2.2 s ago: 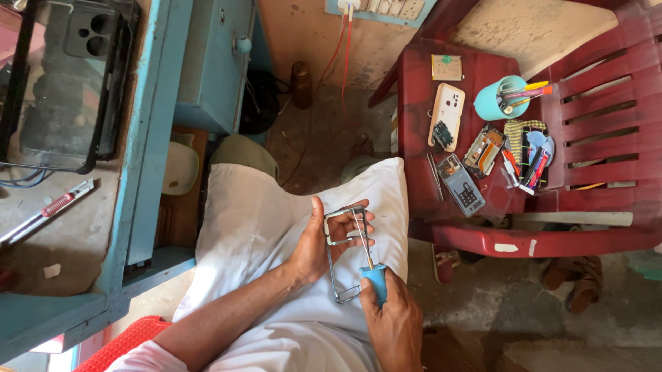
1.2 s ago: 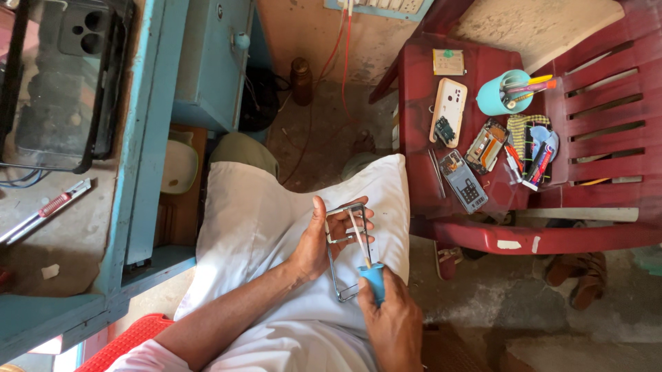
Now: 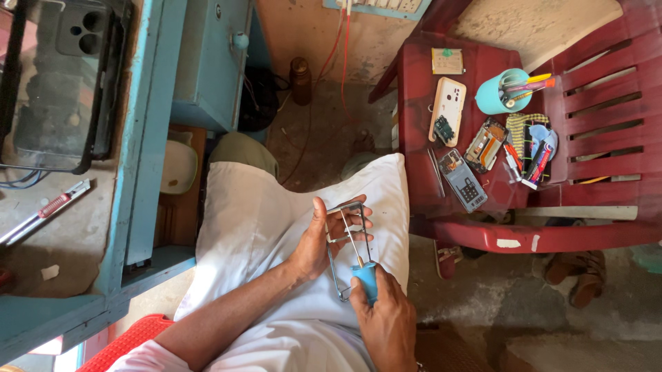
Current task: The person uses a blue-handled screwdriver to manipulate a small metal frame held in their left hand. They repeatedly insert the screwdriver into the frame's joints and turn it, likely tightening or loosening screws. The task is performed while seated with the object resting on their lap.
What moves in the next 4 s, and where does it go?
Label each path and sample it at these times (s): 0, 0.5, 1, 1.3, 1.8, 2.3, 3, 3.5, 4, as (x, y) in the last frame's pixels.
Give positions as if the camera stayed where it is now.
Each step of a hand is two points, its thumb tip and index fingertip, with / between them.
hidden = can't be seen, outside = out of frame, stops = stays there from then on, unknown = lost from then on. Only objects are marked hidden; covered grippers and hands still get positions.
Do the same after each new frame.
blue-handled screwdriver: (364, 272) (368, 272) (387, 270) (396, 272) (406, 291) (396, 270) (379, 268) (379, 276) (373, 271)
rectangular metal phone frame: (350, 251) (350, 250) (372, 254) (384, 261) (390, 283) (377, 257) (357, 258) (353, 252) (353, 253)
left hand: (312, 198)/(365, 200) (313, 198)/(367, 198) (370, 199)/(390, 216) (371, 213)/(385, 199) (350, 217)/(352, 208) (339, 206)/(373, 196) (319, 198)/(371, 205) (317, 192)/(367, 198) (318, 193)/(369, 198)
right hand: (356, 281)/(375, 264) (359, 282)/(376, 265) (385, 277)/(394, 260) (393, 279)/(392, 275) (405, 298)/(403, 296) (401, 280)/(393, 273) (376, 274)/(377, 266) (372, 283)/(386, 268) (364, 279)/(380, 263)

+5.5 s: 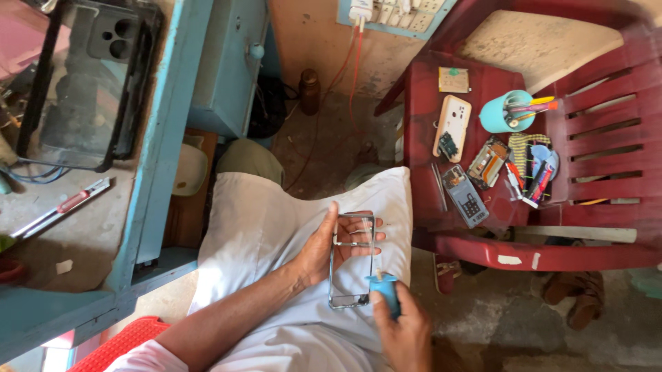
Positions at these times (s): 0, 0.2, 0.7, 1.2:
blue-handled screwdriver: (383, 286) (413, 288) (412, 302) (427, 351)
rectangular metal phone frame: (352, 260) (370, 261) stops
left hand: (335, 199)/(376, 212) (381, 203)/(393, 214) (377, 232)/(377, 207) (372, 317)/(379, 303)
right hand: (375, 294)/(385, 279) (406, 295)/(411, 286) (408, 308)/(414, 297) (422, 358)/(428, 332)

